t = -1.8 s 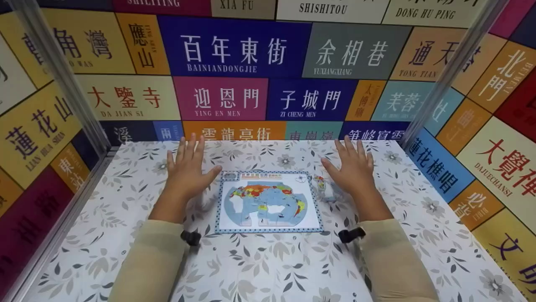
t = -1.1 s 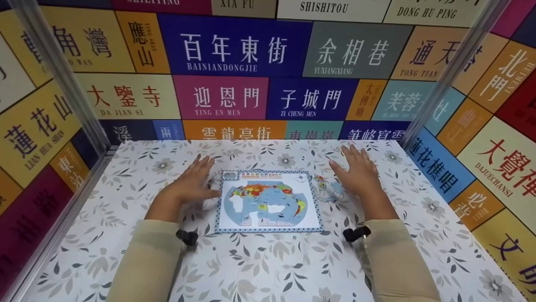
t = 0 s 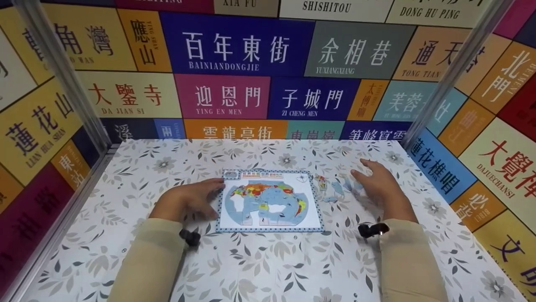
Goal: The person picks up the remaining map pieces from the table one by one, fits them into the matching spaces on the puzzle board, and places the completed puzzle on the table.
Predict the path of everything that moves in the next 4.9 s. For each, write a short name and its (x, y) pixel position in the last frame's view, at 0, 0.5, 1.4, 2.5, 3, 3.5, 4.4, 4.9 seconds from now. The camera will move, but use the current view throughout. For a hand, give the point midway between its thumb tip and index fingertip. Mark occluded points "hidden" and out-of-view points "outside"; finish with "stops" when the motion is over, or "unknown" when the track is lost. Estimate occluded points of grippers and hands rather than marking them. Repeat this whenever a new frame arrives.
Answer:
light blue ocean puzzle piece: (349, 186) (349, 186) (352, 183) (282, 187) (258, 195) (253, 206) (254, 216) (254, 216)
right hand: (360, 160) (358, 175) (355, 181) (286, 184) (262, 194) (259, 204) (258, 215) (259, 216)

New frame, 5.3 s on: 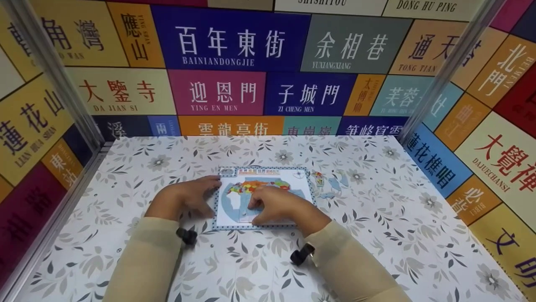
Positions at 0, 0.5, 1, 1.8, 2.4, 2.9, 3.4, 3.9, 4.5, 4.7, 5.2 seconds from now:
right hand: (256, 213) (254, 212) (255, 211) (254, 213) (257, 203) (286, 189) (318, 174) (326, 176) (333, 182) (335, 187) (334, 192)

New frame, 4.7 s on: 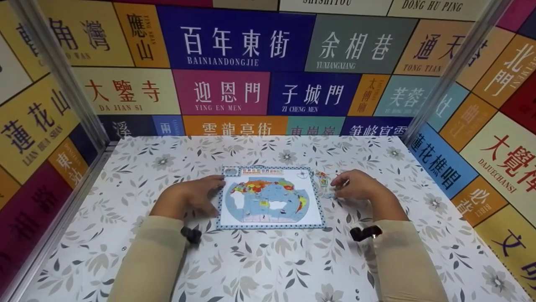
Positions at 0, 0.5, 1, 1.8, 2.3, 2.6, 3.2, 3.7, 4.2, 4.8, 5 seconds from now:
curved blue map edge piece: (330, 195) (331, 195) (329, 193) (302, 190) (270, 185) (258, 180) (242, 179) (238, 180) stops
right hand: (339, 187) (338, 192) (335, 192) (310, 185) (278, 180) (264, 175) (250, 174) stops

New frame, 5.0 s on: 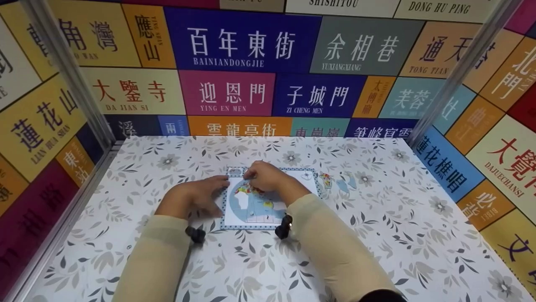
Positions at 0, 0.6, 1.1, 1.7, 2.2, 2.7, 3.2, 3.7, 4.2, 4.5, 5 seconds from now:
right hand: (252, 177) (269, 171) (292, 171) (336, 163) (342, 169) (355, 172) stops

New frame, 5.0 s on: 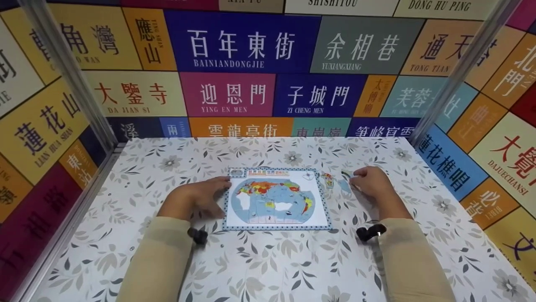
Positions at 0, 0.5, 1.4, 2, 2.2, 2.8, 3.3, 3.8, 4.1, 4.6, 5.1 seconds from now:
blue and green map piece: (348, 175) (336, 172) (301, 173) (296, 175) (295, 178) (296, 182) stops
right hand: (357, 173) (344, 168) (311, 168) (307, 170) (307, 174) (307, 181) (307, 182) (307, 183) (307, 183) (308, 182) (317, 175)

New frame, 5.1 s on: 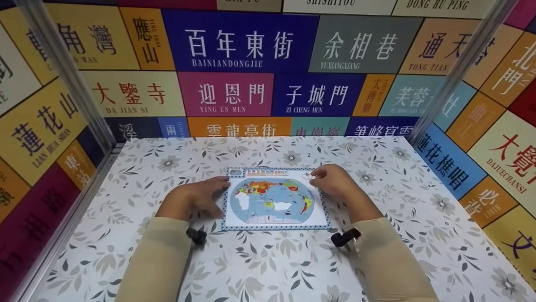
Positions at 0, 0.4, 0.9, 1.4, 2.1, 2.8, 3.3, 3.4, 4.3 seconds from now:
light blue ocean puzzle piece: hidden (344, 186) (344, 186) (344, 186) (342, 183) (342, 182) (338, 179) (337, 179) (308, 185)
right hand: (316, 174) (336, 167) (342, 167) (349, 170) (346, 180) (348, 181) (346, 178) (344, 177) (314, 182)

